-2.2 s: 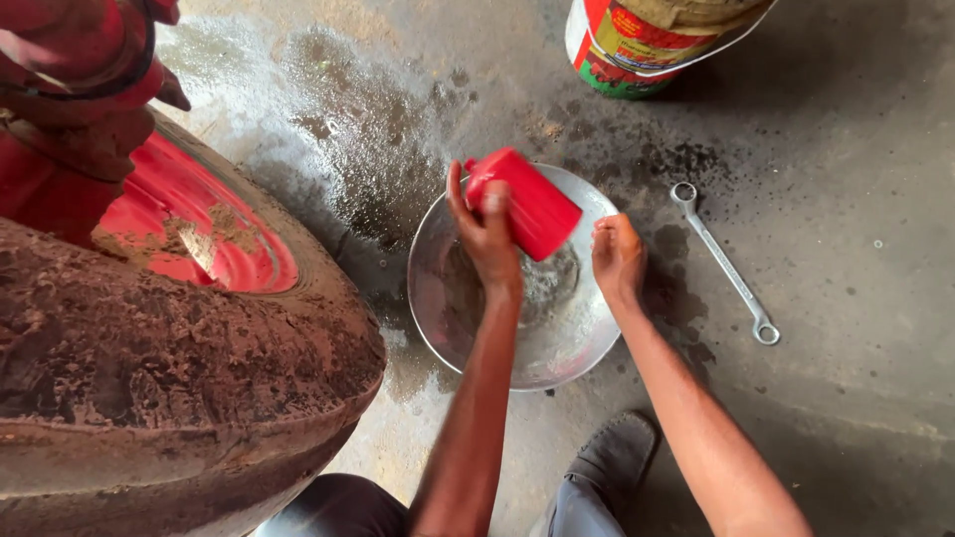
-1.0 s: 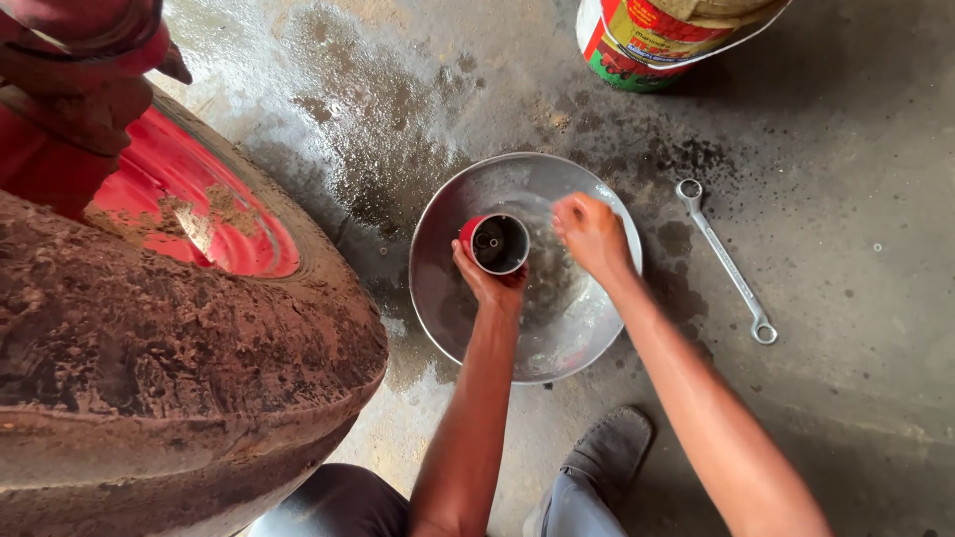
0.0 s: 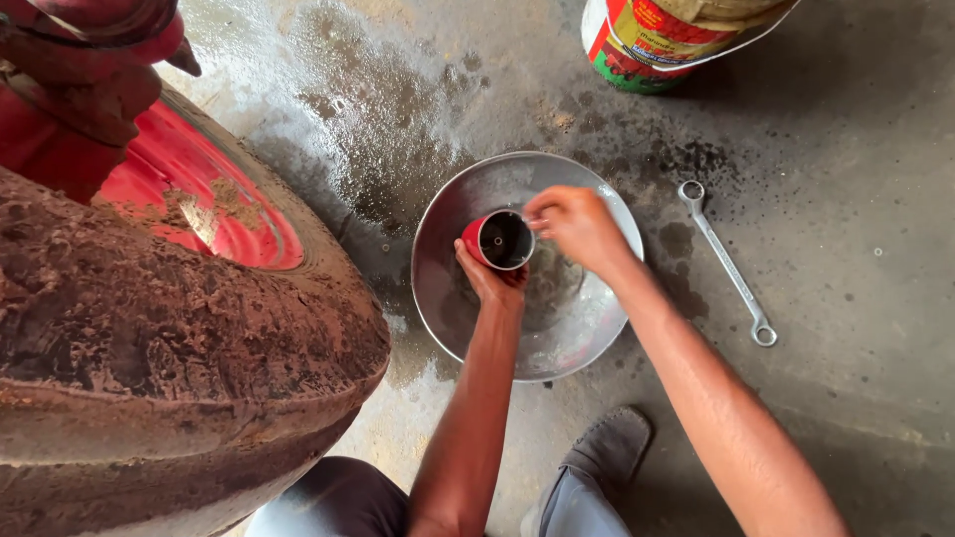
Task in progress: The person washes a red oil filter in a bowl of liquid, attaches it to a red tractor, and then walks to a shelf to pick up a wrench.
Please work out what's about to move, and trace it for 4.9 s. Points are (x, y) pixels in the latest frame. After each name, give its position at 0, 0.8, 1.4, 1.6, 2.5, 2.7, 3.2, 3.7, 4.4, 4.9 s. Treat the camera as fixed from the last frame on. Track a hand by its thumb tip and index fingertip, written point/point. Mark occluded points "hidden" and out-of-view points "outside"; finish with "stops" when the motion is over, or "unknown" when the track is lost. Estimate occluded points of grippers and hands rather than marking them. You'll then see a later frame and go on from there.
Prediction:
red oil filter canister: (498, 240) (501, 234) (505, 232) (530, 236) (524, 230) (526, 238) (563, 222) (539, 211) (604, 209) (705, 279)
left hand: (452, 242)/(490, 232) (454, 218)/(481, 219) (470, 204)/(493, 216) (499, 209)/(514, 227) (487, 200)/(505, 202) (500, 207)/(510, 218) (500, 201)/(495, 206) (530, 186)/(499, 182) (620, 153)/(594, 103) (689, 209)/(676, 191)
right hand: (549, 215)/(533, 217) (549, 237)/(531, 235) (548, 293)/(523, 268) (543, 281)/(540, 280) (522, 286)/(524, 277) (544, 303)/(537, 284) (559, 250)/(584, 258) (572, 235)/(560, 232) (614, 215)/(640, 168) (703, 287)/(773, 256)

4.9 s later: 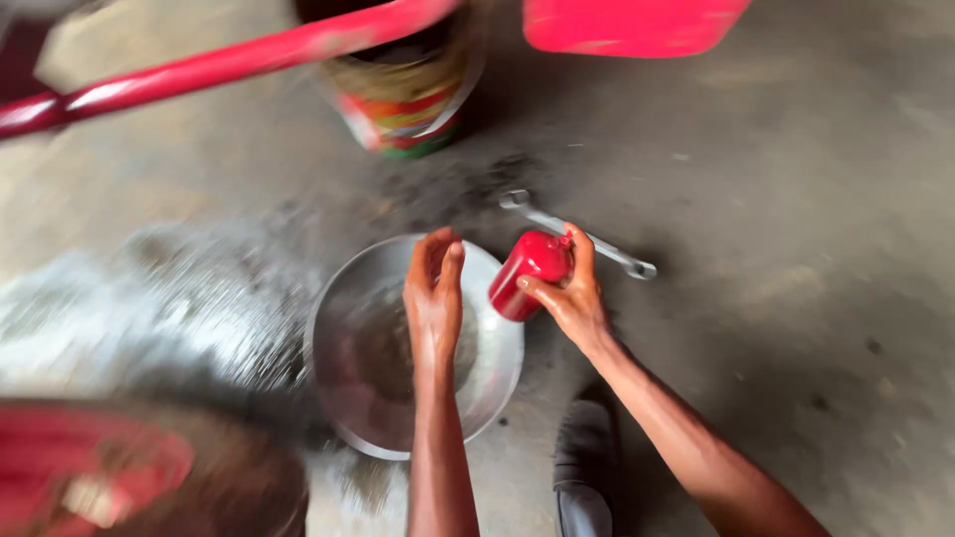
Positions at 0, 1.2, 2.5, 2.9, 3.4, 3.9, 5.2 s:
red oil filter canister: (530, 274) outside outside outside stops
round metal bowl: (413, 346) (413, 346) (413, 346) (413, 346) (413, 346) (421, 350) (690, 101)
left hand: (458, 245)/(450, 233) outside outside outside (611, 263)/(605, 256) (452, 291)/(445, 279) (620, 238)/(624, 219)
right hand: (524, 285)/(563, 229) outside outside outside (626, 348)/(618, 336) (501, 386)/(494, 373) (674, 168)/(671, 163)

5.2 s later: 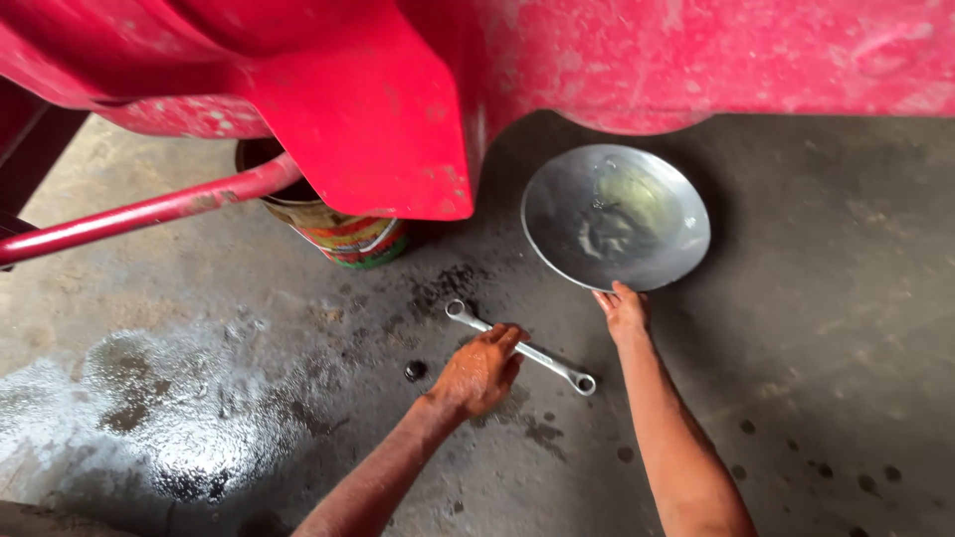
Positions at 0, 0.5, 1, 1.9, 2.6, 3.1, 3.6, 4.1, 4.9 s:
right hand: (616, 278)/(615, 272) (595, 305)/(589, 309) (936, 432)/(734, 386) unknown

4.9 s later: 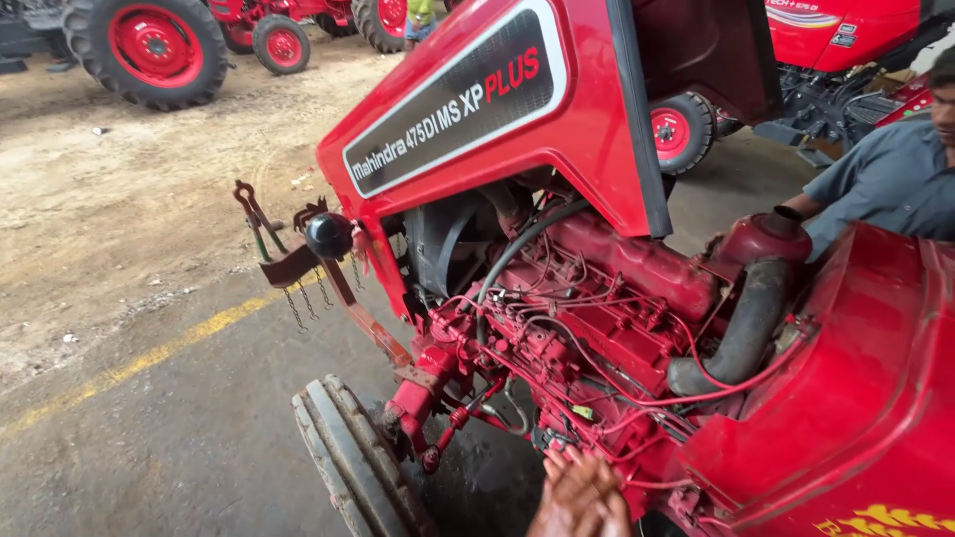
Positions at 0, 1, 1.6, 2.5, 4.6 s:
short silver wrench: (497, 295) (497, 295) (513, 286) (582, 334) hidden
left hand: (617, 495)/(625, 459) (557, 449)/(567, 439) (540, 310)/(536, 292) (555, 351)/(558, 365) (727, 407)/(733, 407)
right hand: (598, 451)/(563, 435) (633, 480)/(620, 474) (633, 434)/(619, 430) (647, 390)/(630, 374) (826, 444)/(805, 426)

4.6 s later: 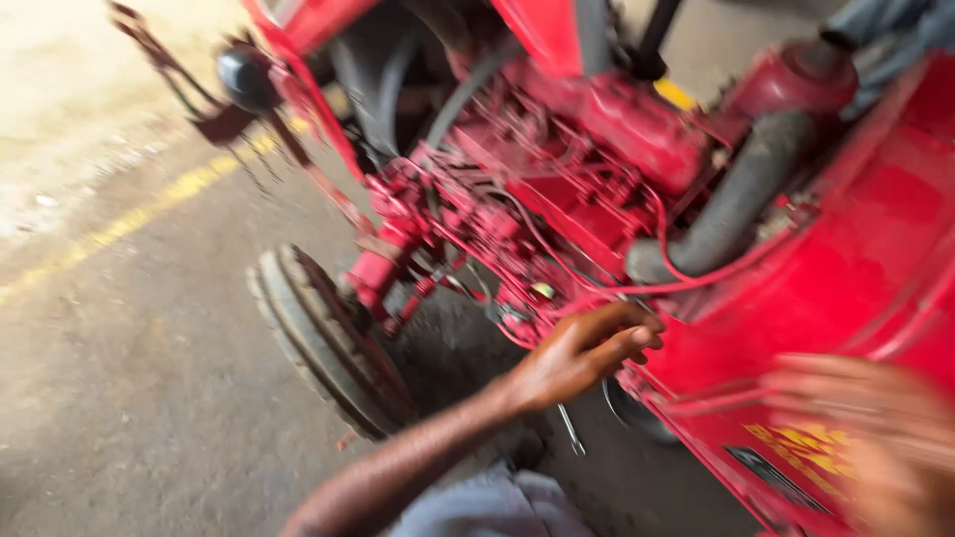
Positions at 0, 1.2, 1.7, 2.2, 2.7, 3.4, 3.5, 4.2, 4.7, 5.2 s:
left hand: (642, 337)/(657, 332) (276, 401)/(303, 412) (100, 351)/(116, 374) outside outside outside outside outside outside outside
right hand: (763, 380)/(744, 355) (290, 452)/(269, 426) (255, 285)/(223, 281) outside outside outside outside outside outside outside

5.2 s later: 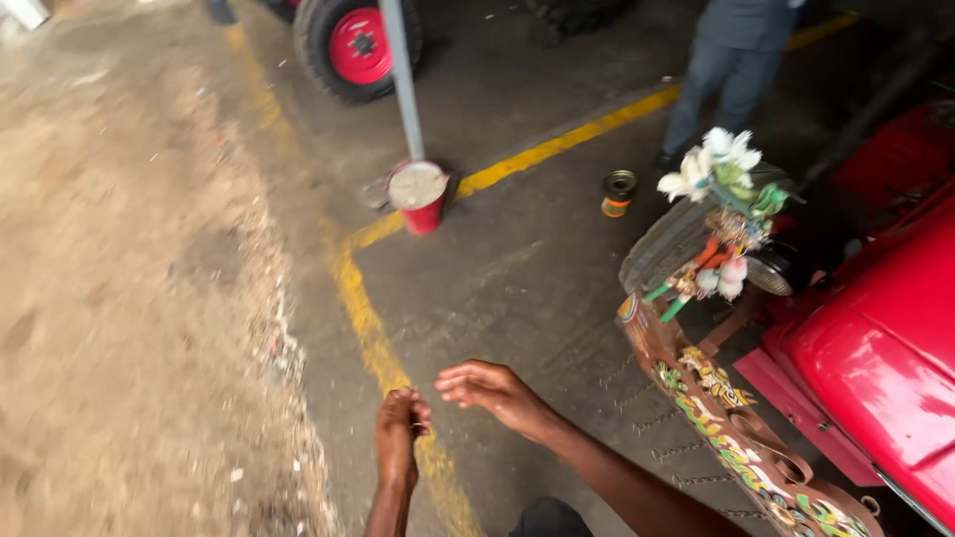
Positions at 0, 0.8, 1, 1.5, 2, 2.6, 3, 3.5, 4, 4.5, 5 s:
left hand: (409, 394)/(420, 397) (518, 141)/(521, 147) (537, 94)/(535, 106) outside outside outside outside outside outside outside outside
right hand: (462, 393)/(447, 382) (596, 104)/(588, 107) (587, 48)/(577, 52) outside outside outside outside outside outside outside outside

